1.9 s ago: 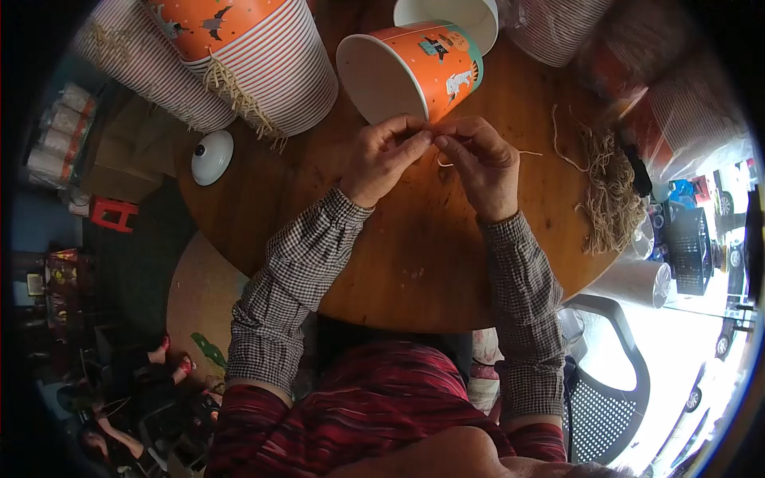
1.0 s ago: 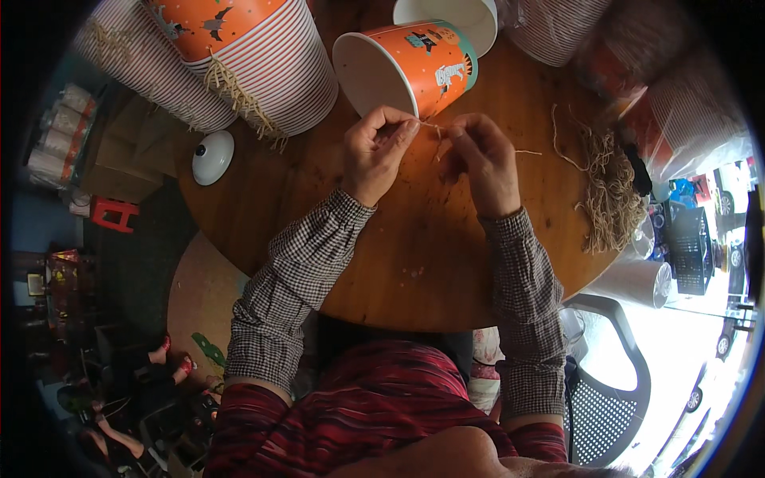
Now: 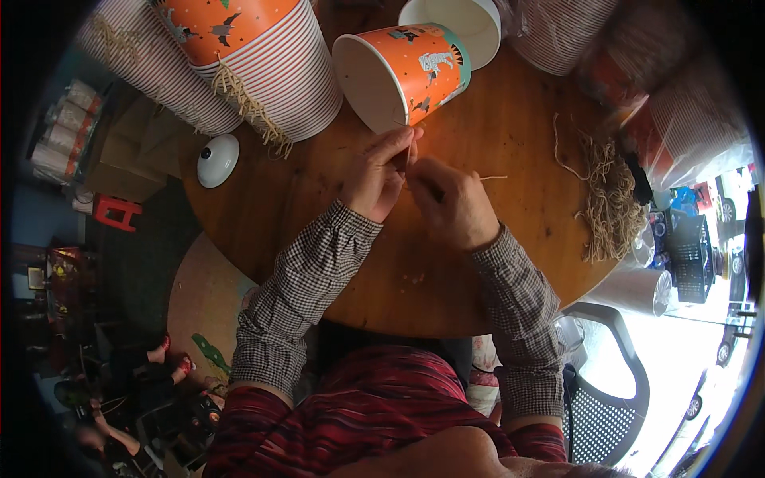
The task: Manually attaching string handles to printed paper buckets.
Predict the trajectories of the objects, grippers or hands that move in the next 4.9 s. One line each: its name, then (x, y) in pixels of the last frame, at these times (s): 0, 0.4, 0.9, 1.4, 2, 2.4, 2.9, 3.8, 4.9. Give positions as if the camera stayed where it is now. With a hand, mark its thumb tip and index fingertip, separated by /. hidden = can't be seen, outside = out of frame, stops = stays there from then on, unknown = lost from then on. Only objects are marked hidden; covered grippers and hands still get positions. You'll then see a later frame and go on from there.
orange printed paper bucket: (402, 75) (413, 81) (417, 97) (431, 93) (424, 86) (424, 86) (424, 86) (424, 86) (432, 108)
piece of twine: (412, 170) (404, 192) (383, 199) (476, 106) (468, 115) (454, 114) (453, 114) (452, 115) (501, 101)
left hand: (405, 130)/(415, 132) (408, 127)/(424, 130) (353, 103)/(356, 116) (343, 126)/(385, 149) (441, 166)/(442, 168) (434, 152)/(440, 148) (410, 139)/(422, 162) (419, 160)/(413, 158) (403, 148)/(390, 122)
right hand: (423, 178)/(421, 172) (405, 260)/(402, 261) (415, 272)/(405, 274) (511, 168)/(489, 102) (506, 125)/(510, 120) (438, 161)/(438, 154) (446, 159)/(446, 160) (435, 169)/(438, 158) (589, 126)/(582, 119)

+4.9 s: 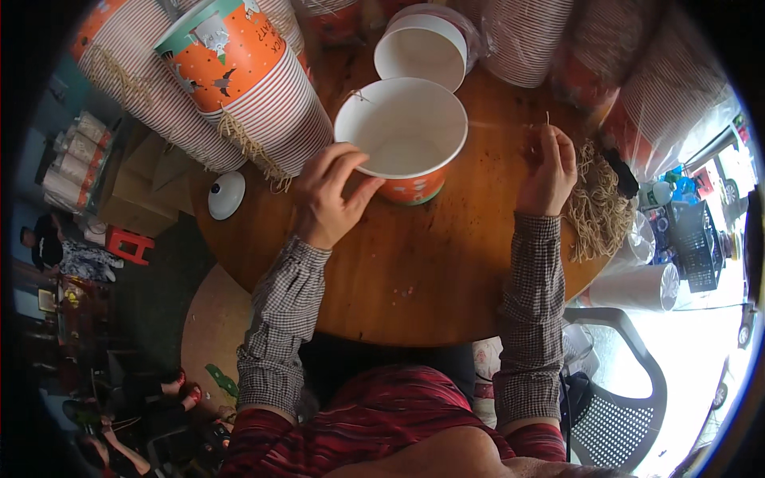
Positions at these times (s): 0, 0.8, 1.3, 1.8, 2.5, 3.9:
orange printed paper bucket: (402, 137) (381, 121) (388, 126) (393, 126) (393, 136) (409, 118)
piece of twine: (466, 122) (435, 99) (441, 102) (447, 102) (442, 103) (430, 137)
left hand: (380, 175)/(365, 153) (392, 151)/(395, 142) (384, 154)/(387, 152) (387, 157)/(390, 154) (401, 154)/(406, 146) (418, 168)/(429, 133)
right hand: (550, 129)/(544, 125) (435, 168)/(431, 172) (441, 162)/(435, 165) (438, 163)/(435, 166) (430, 169)/(429, 172) (424, 179)/(429, 169)

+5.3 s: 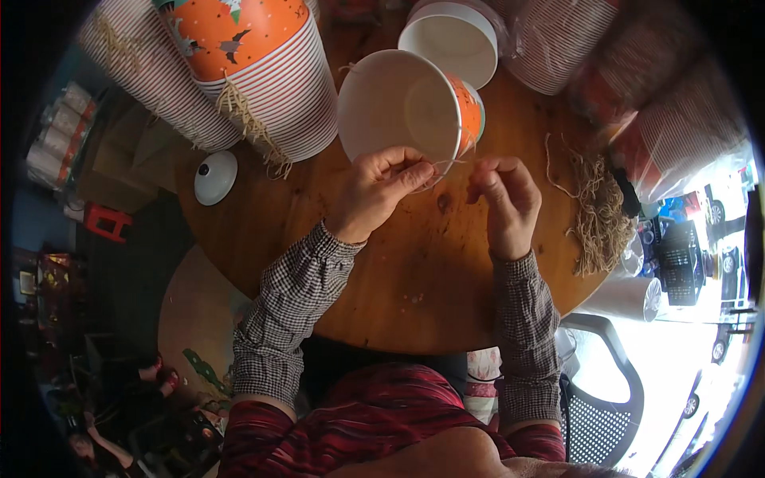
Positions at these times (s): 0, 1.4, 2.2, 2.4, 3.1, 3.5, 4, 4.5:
orange printed paper bucket: (410, 114) (443, 130) (442, 137) (445, 135) (443, 135) (434, 138) stops
piece of twine: (440, 164) (454, 149) (459, 141) (466, 140) (461, 140) (454, 140) stops
left hand: (429, 165)/(436, 166) (453, 177)/(453, 160) (449, 170)/(459, 160) (463, 190)/(472, 179) (456, 178)/(459, 167) (457, 180)/(460, 172) (447, 182)/(453, 171) (456, 188)/(454, 188)
right hand: (484, 175)/(482, 164) (496, 175)/(497, 168) (469, 195)/(474, 191) (474, 197)/(481, 193) (464, 192)/(464, 173) (459, 191)/(461, 185) stops

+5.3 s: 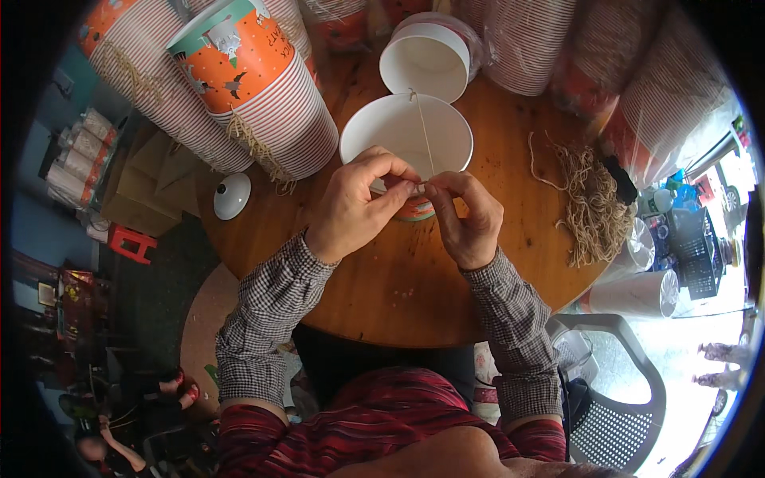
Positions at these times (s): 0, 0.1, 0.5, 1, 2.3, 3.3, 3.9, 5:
orange printed paper bucket: (406, 146) (406, 145) (406, 146) (407, 147) (415, 154) (406, 144) (397, 151) (392, 110)
piece of twine: (428, 146) (426, 145) (424, 149) (426, 150) (493, 156) (453, 157) (446, 188) (384, 117)
left hand: (412, 185)/(414, 176) (404, 181)/(404, 173) (388, 176)/(386, 170) (385, 173)/(385, 166) (393, 193)/(392, 191) (401, 195)/(406, 186) (390, 205)/(395, 197) (344, 166)/(336, 157)
right hand: (433, 189)/(438, 184) (432, 191)/(437, 185) (432, 195)/(435, 187) (432, 198)/(437, 191) (525, 152)/(527, 147) (436, 198)/(419, 194) (467, 158)/(469, 148) (427, 143)/(434, 145)

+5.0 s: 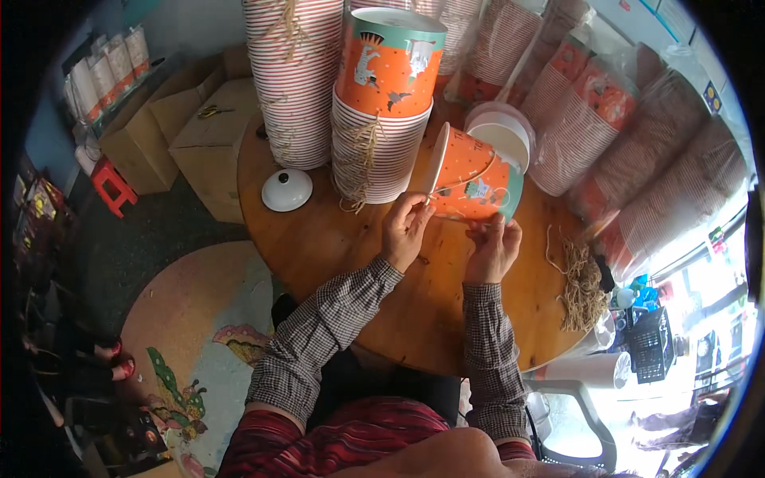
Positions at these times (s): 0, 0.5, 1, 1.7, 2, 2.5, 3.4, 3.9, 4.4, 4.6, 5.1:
orange printed paper bucket: (473, 177) (440, 17) (390, 55) (393, 63) (390, 68) stops
piece of twine: (466, 180) (406, 21) (380, 102) (384, 110) (377, 114) (377, 114) hidden hidden hidden hidden hidden
orange printed paper bucket: (502, 143) (502, 143) (502, 143) (502, 143) (502, 143) (502, 143) (495, 154) (486, 164) (446, 172) (456, 170) (456, 170)
left hand: (434, 208)/(430, 198) (446, 242)/(445, 234) (446, 247)/(444, 240) (448, 250)/(444, 243) (441, 246)/(439, 238) (448, 221)/(449, 203) (463, 154)/(454, 152) (460, 178)/(457, 175) (421, 207)/(413, 191) (412, 210)/(400, 189) (460, 251)/(466, 245)
right hand: (505, 215)/(505, 217) (501, 34)/(514, 26) (412, 12)/(426, 16) (414, 29)/(427, 29) (504, 126)/(503, 122) (512, 192)/(515, 192) (513, 177)/(518, 179) (510, 189)/(511, 182) (563, 230)/(571, 225) (562, 236)/(566, 232) (561, 233)/(562, 234)

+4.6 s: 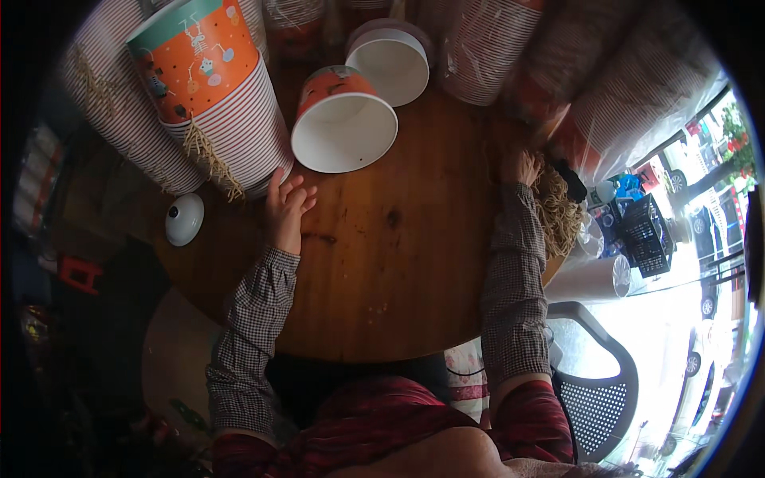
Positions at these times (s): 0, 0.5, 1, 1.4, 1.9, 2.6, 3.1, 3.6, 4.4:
orange printed paper bucket: (342, 121) (342, 121) (390, 113) (378, 112) stops
piece of twine: hidden hidden hidden (503, 167) (465, 191) (439, 178) (411, 190) (387, 172) (423, 188)
left hand: (305, 187)/(290, 168) (369, 215)/(377, 205) (406, 180)/(406, 158) (391, 183)/(385, 168) (400, 192)/(399, 190) (387, 186)/(387, 188) (388, 185)/(387, 186) (293, 161)/(294, 160) (362, 188)/(360, 185)
right hand: (510, 149)/(515, 143) (507, 147)/(509, 147) (503, 154)/(503, 150) (466, 148)/(464, 144) (411, 191)/(409, 187) (505, 168)/(505, 163) (443, 172)/(441, 164) (535, 158)/(537, 164) (379, 196)/(380, 198)

